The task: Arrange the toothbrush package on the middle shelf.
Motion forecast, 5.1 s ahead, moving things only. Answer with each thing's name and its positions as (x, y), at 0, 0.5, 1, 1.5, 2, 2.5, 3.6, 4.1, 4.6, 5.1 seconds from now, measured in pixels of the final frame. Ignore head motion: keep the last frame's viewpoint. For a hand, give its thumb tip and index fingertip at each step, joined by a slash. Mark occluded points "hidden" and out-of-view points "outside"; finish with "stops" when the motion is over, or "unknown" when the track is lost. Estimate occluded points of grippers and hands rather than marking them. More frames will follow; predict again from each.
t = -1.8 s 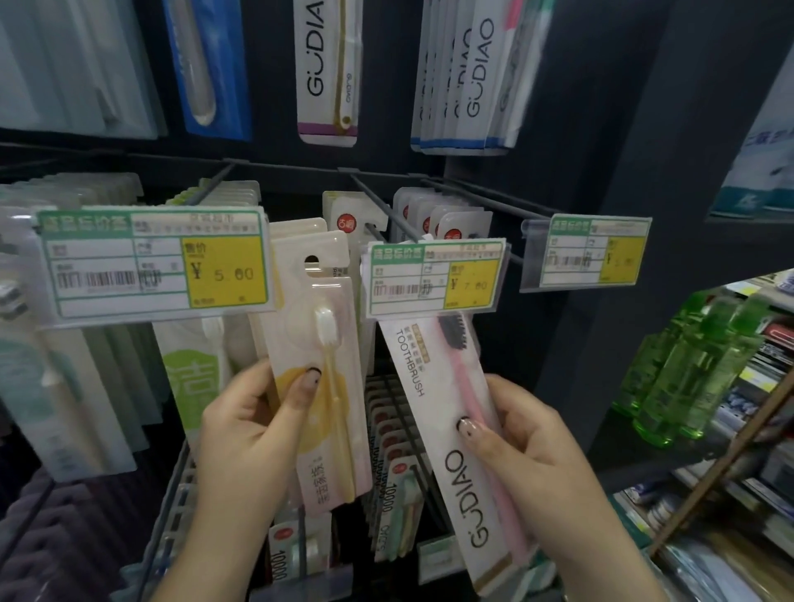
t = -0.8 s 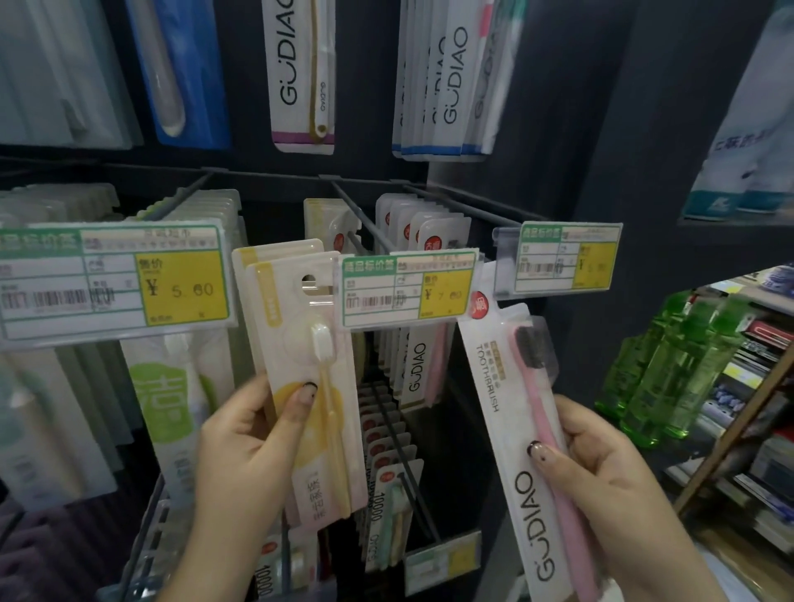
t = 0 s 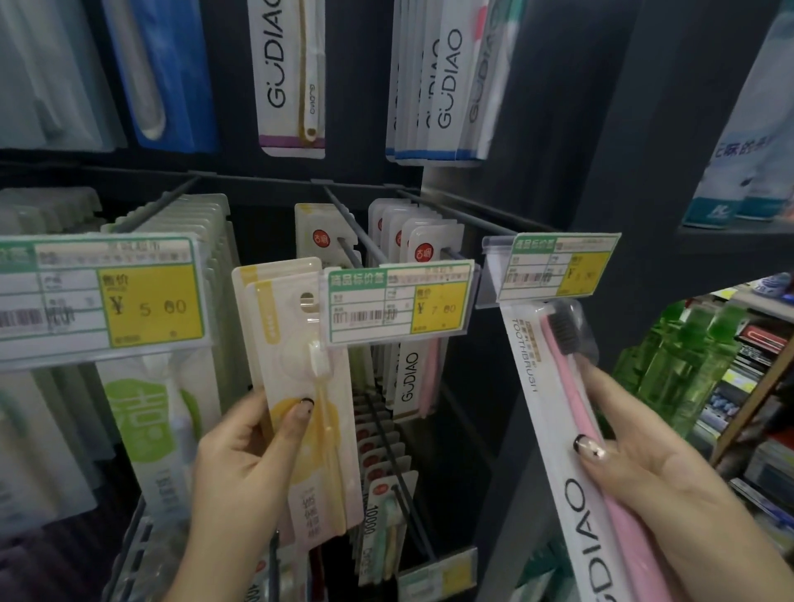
pink GUDIAO toothbrush pack: (571, 447) (499, 420) (515, 404) (463, 401) (429, 353) (440, 356) stops
green GUDIAO toothbrush pack: (328, 243) (328, 243) (328, 243) (328, 243) (328, 243) (328, 243) (356, 383) (413, 430) (437, 437) (531, 417)
yellow toothbrush pack: (310, 403) (314, 402) (315, 401) (316, 402) (305, 404) (290, 404) (266, 423) (275, 422) (282, 425) (294, 419)
yellow toothbrush pack: (244, 323) (248, 319) (254, 320) (253, 321) (244, 328) (253, 279) (246, 285) (243, 291) (242, 296) (232, 322)
left hand: (305, 411)/(319, 397) (321, 397)/(319, 394) (308, 408)/(319, 389) (310, 404)/(316, 389) (305, 403)/(310, 382) (295, 408)/(294, 383) (259, 434)/(259, 397) (270, 432)/(268, 397) (278, 433)/(275, 398) (292, 427)/(288, 394)
right hand: (672, 570)/(563, 355) (505, 453)/(538, 328) (538, 514)/(537, 345) (452, 384)/(494, 307) (425, 358)/(460, 299) (359, 371)/(363, 332) (371, 385)/(363, 357) (418, 493)/(413, 418) (472, 583)/(421, 473) (557, 559)/(502, 443)

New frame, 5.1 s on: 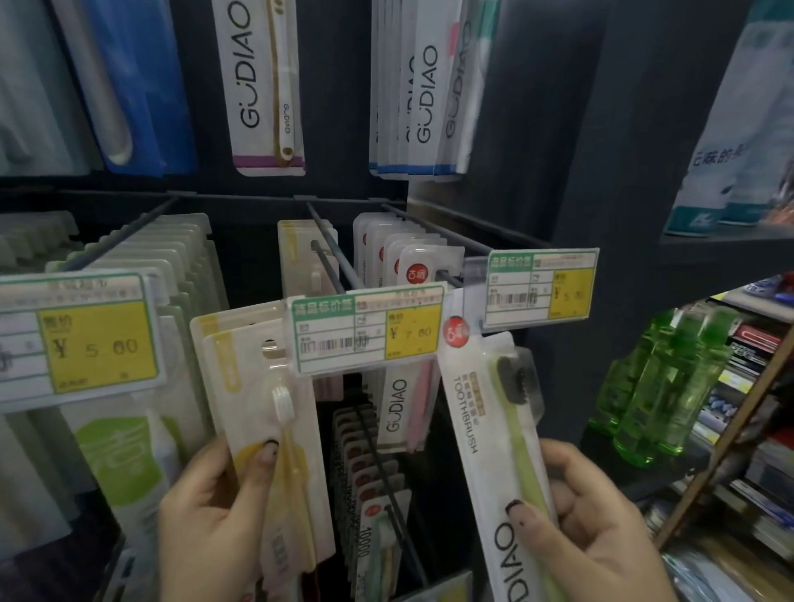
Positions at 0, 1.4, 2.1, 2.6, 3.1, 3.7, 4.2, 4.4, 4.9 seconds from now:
green GUDIAO toothbrush pack: (499, 459) (421, 380) (430, 377) stops
yellow toothbrush pack: (273, 447) (287, 441) (293, 431) (301, 450) (353, 464) (367, 472) (372, 469) (353, 468) (329, 429)
yellow toothbrush pack: (206, 348) (223, 343) (219, 339) (221, 352) (275, 346) (297, 373) (315, 389) (300, 388) (312, 254)
left hand: (271, 455)/(267, 421) (286, 446)/(282, 423) (289, 430)/(283, 406) (284, 423)/(296, 418) (294, 363)/(321, 354) (309, 364)/(336, 358) (330, 361)/(344, 349) (325, 357)/(337, 348) (290, 347)/(318, 332)
right hand: outside/(486, 468) (423, 385)/(428, 355) (399, 430)/(478, 365) (314, 483)/(318, 454) (377, 480)/(370, 472) (385, 479)/(380, 478) (394, 464)/(386, 479) (373, 454)/(367, 466) (349, 419)/(341, 425)

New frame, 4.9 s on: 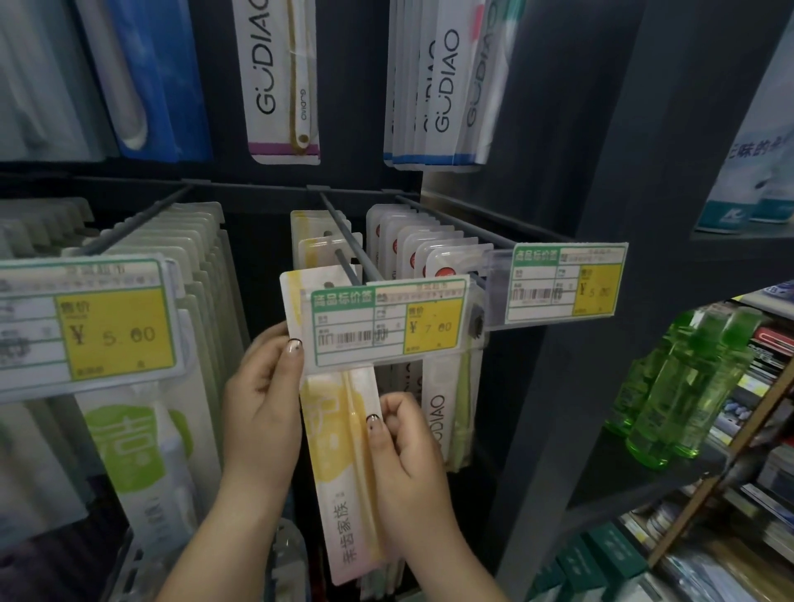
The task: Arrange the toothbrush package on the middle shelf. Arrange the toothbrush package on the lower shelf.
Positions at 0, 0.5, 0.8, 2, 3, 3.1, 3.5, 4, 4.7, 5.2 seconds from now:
yellow toothbrush pack: (341, 422) (331, 399) (335, 389) (335, 365) stops
left hand: (303, 339)/(332, 325) (294, 332)/(322, 324) (309, 322)/(332, 314) (279, 433)/(278, 372) outside outside outside/(233, 574) outside/(263, 600) outside outside
right hand: (361, 412)/(353, 419) (353, 393)/(344, 398) (355, 384)/(346, 388) (423, 453)/(407, 418) outside outside outside/(308, 582) (288, 591)/(288, 578) outside outside/(413, 590)

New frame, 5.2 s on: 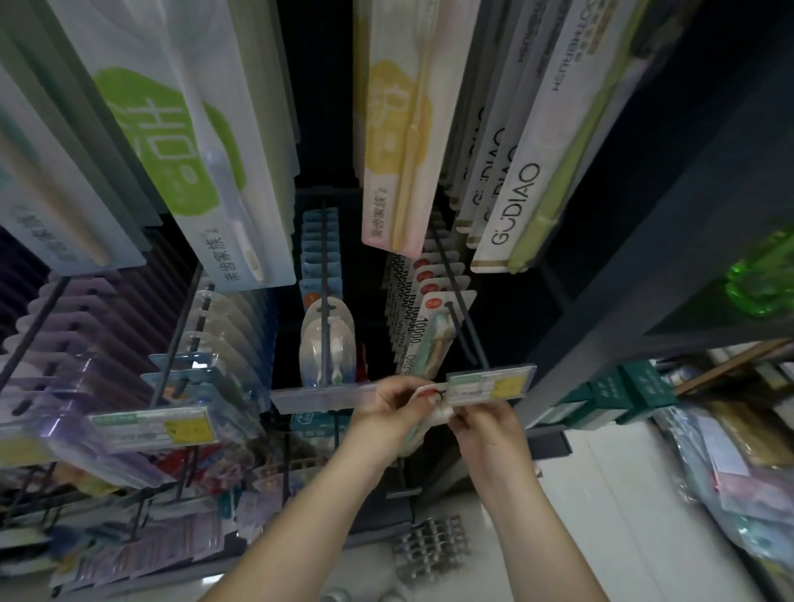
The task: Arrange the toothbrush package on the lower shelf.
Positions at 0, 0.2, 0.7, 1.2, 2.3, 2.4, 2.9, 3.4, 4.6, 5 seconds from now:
GUDIAO 10000 twin toothbrush pack: (424, 416) (441, 418) (455, 402) (457, 395) (453, 438) (454, 444) (451, 362) (437, 352) stops
left hand: (435, 393)/(442, 390) (447, 377)/(461, 375) (462, 369)/(471, 366) (467, 364)/(475, 360) (477, 354)/(485, 349) (476, 350)/(484, 358) (456, 334)/(460, 334) (427, 361)/(419, 337) (228, 430)/(196, 421) unknown
right hand: (458, 396)/(456, 378) (474, 396)/(468, 379) (488, 387)/(484, 374) (492, 386)/(489, 376) (481, 370)/(479, 372) (487, 368)/(480, 368) (478, 350)/(463, 348) (469, 322)/(476, 327) (301, 407)/(304, 393) (295, 406)/(296, 397)

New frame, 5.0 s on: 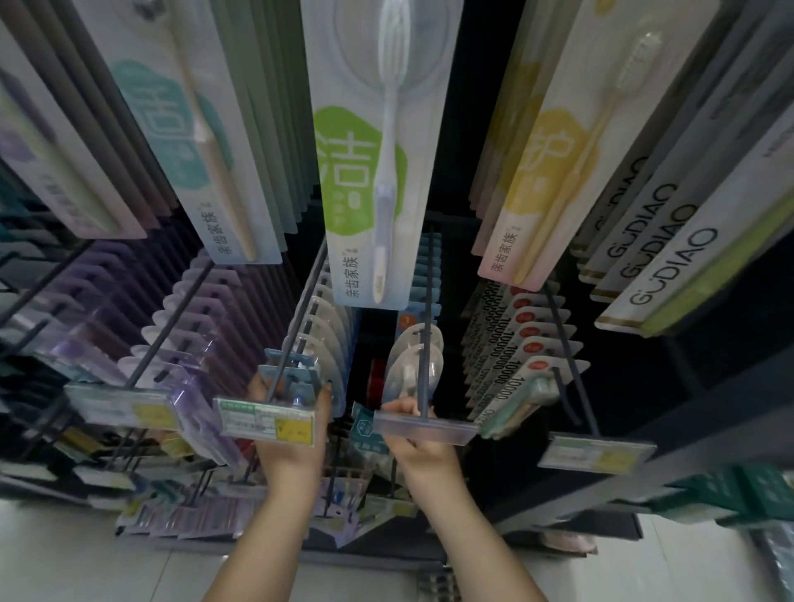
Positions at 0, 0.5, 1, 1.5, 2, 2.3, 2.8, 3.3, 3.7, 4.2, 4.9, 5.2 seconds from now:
blue children's toothbrush packs: (285, 388) (281, 393) (278, 397) (288, 461) (347, 448) (398, 451) (452, 470) (472, 448) (476, 432) (468, 412) (455, 429) (454, 431)
oval blue-white twin toothbrush pack: (411, 376) (411, 376) (411, 376) (411, 376) (411, 376) (411, 376) (415, 379) (421, 387) (415, 411) (395, 477) (304, 472) (276, 476)
right hand: (375, 423)/(378, 415) (383, 430)/(379, 418) (381, 446)/(382, 458) (385, 448)/(388, 456) (349, 502)/(354, 457) (396, 480)/(388, 463) (433, 492)/(433, 487) (452, 468)/(462, 481) (456, 448)/(467, 456) (449, 434)/(455, 434) (437, 449)/(443, 458) (439, 451)/(442, 456)

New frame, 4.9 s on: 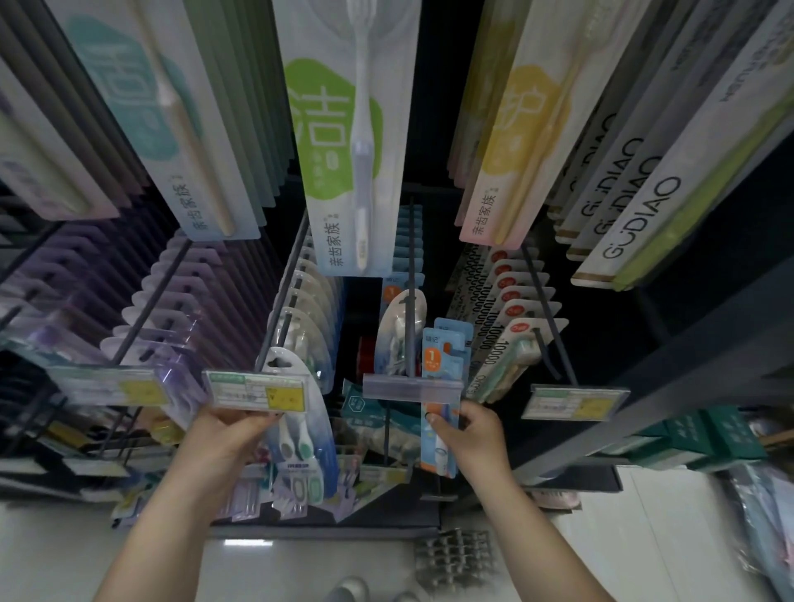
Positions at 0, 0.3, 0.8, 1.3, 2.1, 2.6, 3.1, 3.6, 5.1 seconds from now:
blue children's toothbrush packs: (443, 395) (443, 397) (445, 397) (447, 395) (457, 391) (459, 389) (458, 394) (448, 393) (435, 394)
oval blue-white twin toothbrush pack: (298, 428) (269, 434) (286, 394) (300, 361) stops
oval blue-white twin toothbrush pack: (399, 335) (399, 335) (399, 335) (399, 335) (420, 334) (419, 346) (410, 428) (322, 448) (292, 382)
left hand: (290, 426)/(290, 391) (282, 410)/(275, 397) unknown
right hand: (427, 415)/(433, 424) (429, 417)/(432, 421) (431, 415)/(434, 419) (431, 414)/(435, 415) (439, 406)/(446, 407) (443, 406)/(447, 403) (440, 412)/(444, 411) (432, 413)/(436, 420) (424, 416)/(427, 422)

